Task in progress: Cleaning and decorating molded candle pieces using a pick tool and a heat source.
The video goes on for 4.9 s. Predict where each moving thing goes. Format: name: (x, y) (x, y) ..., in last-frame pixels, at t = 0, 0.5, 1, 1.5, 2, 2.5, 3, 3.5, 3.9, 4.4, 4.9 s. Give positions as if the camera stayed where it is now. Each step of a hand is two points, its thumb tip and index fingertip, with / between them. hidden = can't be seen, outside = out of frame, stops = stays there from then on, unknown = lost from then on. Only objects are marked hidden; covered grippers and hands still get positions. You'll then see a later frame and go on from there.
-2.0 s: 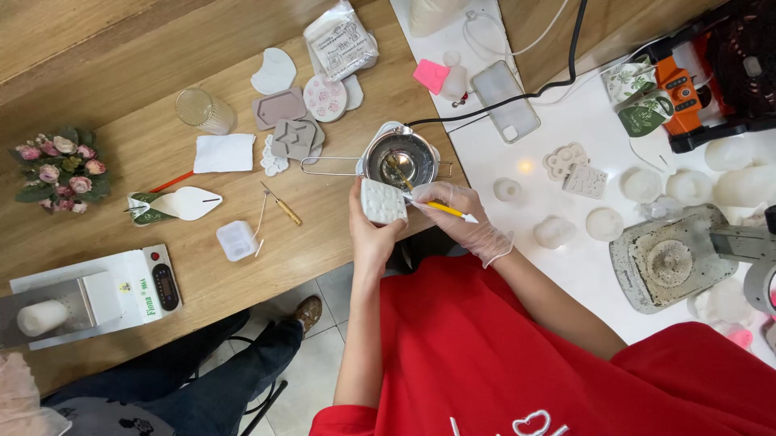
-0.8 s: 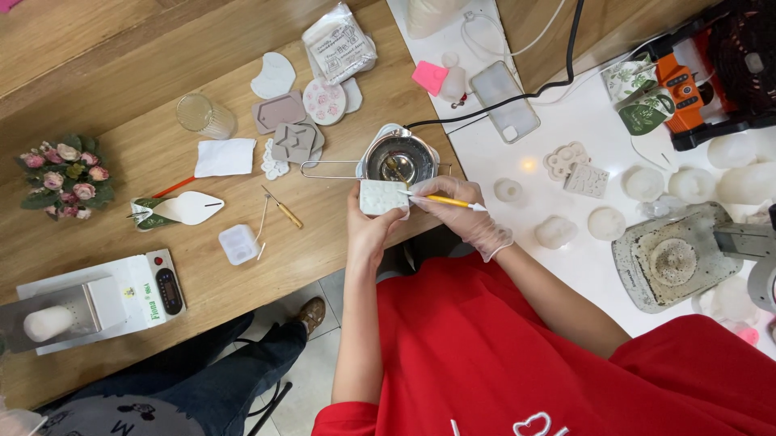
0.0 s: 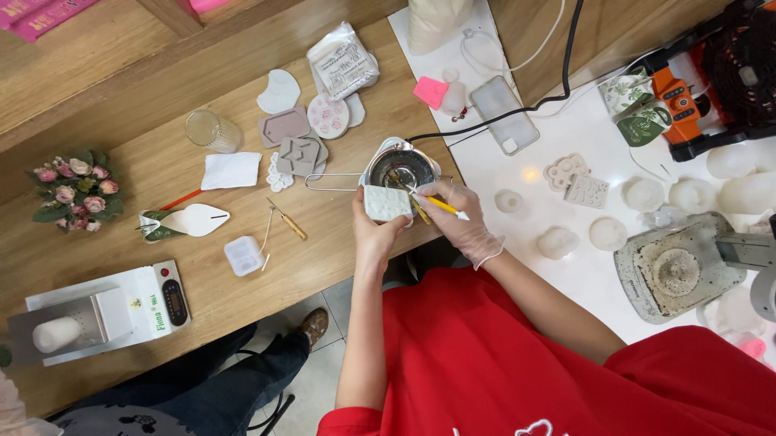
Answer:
white square silicone mold: (387, 203) (388, 200) (392, 200) (387, 201) (390, 200) (395, 191) (399, 192) (401, 197) stops
yellow pick tool with white tips: (440, 203) (444, 209) (446, 205) (457, 203) (458, 209) (452, 223) (444, 237) (443, 227) (445, 239) (448, 240) (451, 240)
left hand: (410, 214)/(360, 185) (408, 214)/(367, 185) (407, 218)/(365, 185) (401, 210)/(372, 198) (408, 217)/(383, 196) (402, 211)/(384, 189) (379, 203)/(390, 190) (378, 207)/(389, 194) (376, 204)/(384, 190) (378, 208)/(386, 194) (380, 210)/(386, 196)
right hand: (416, 201)/(422, 197) (415, 209)/(418, 204) (416, 202)/(421, 198) (421, 198)/(427, 190) (418, 205)/(426, 197) (414, 216)/(420, 211) (410, 224)/(408, 220) (412, 213)/(414, 214) (409, 224)/(410, 223) (412, 225)/(414, 224) (417, 226)/(417, 225)

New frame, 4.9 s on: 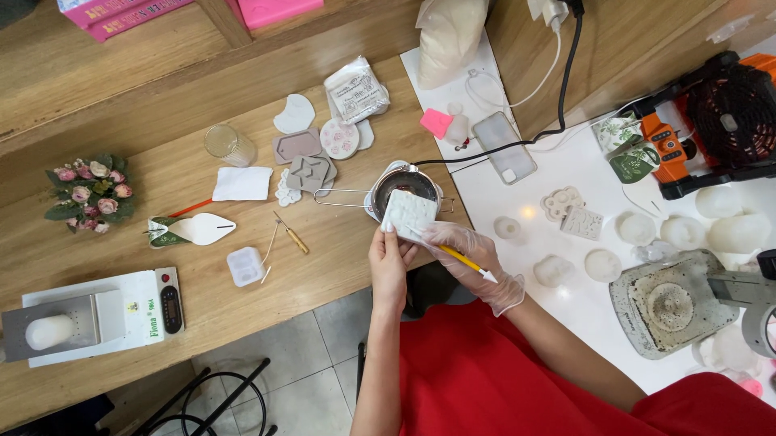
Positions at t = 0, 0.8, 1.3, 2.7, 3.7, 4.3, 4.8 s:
yellow pick tool with white tips: (458, 257) (456, 254) (455, 246) (452, 244) (451, 247) (454, 236) (452, 236)
right hand: (426, 242)/(426, 241) (425, 240)/(424, 237) (431, 232)/(430, 232) (424, 230)/(421, 229) (422, 232)/(421, 233) (427, 222)/(424, 222) (426, 223)/(425, 222)

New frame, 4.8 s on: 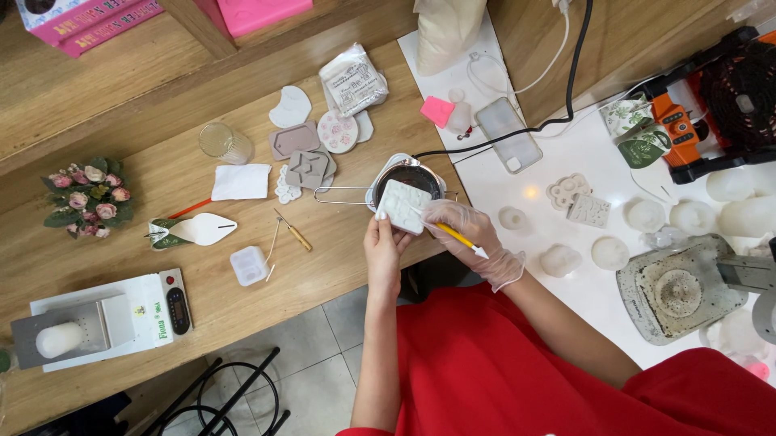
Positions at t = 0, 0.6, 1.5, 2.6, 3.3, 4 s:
yellow pick tool with white tips: (452, 233) (455, 237) (446, 225) (440, 229) (443, 228) (455, 204)
right hand: (426, 220)/(424, 220) (428, 227)/(429, 229) (423, 215)/(422, 213) (413, 216)/(415, 219) (416, 217)/(418, 218) (423, 200)/(428, 197)

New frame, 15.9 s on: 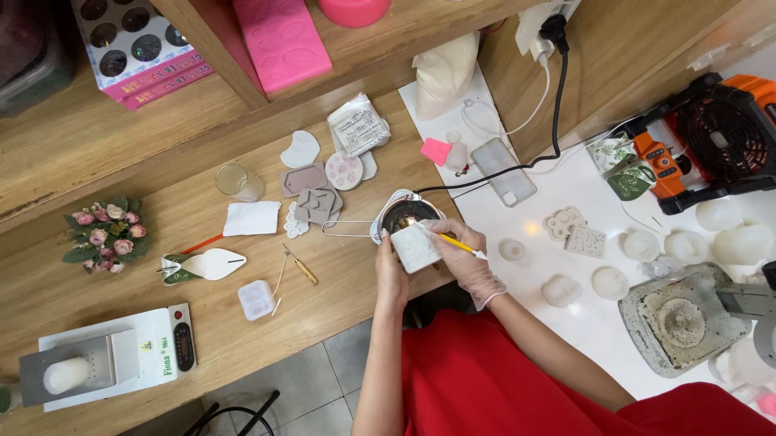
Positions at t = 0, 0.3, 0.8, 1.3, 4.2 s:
white square silicone mold: (415, 247) (416, 244) (408, 244) (410, 244) (437, 207)
yellow pick tool with white tips: (455, 242) (460, 241) (458, 249) (446, 255) (491, 199)
left hand: (383, 227)/(395, 231) (413, 245)/(400, 226) (395, 240)/(396, 235) (384, 235)/(396, 233) unknown
right hand: (430, 238)/(431, 232) (432, 234)/(435, 229) (430, 244)/(433, 239) (417, 247)/(421, 245) (462, 196)/(461, 196)

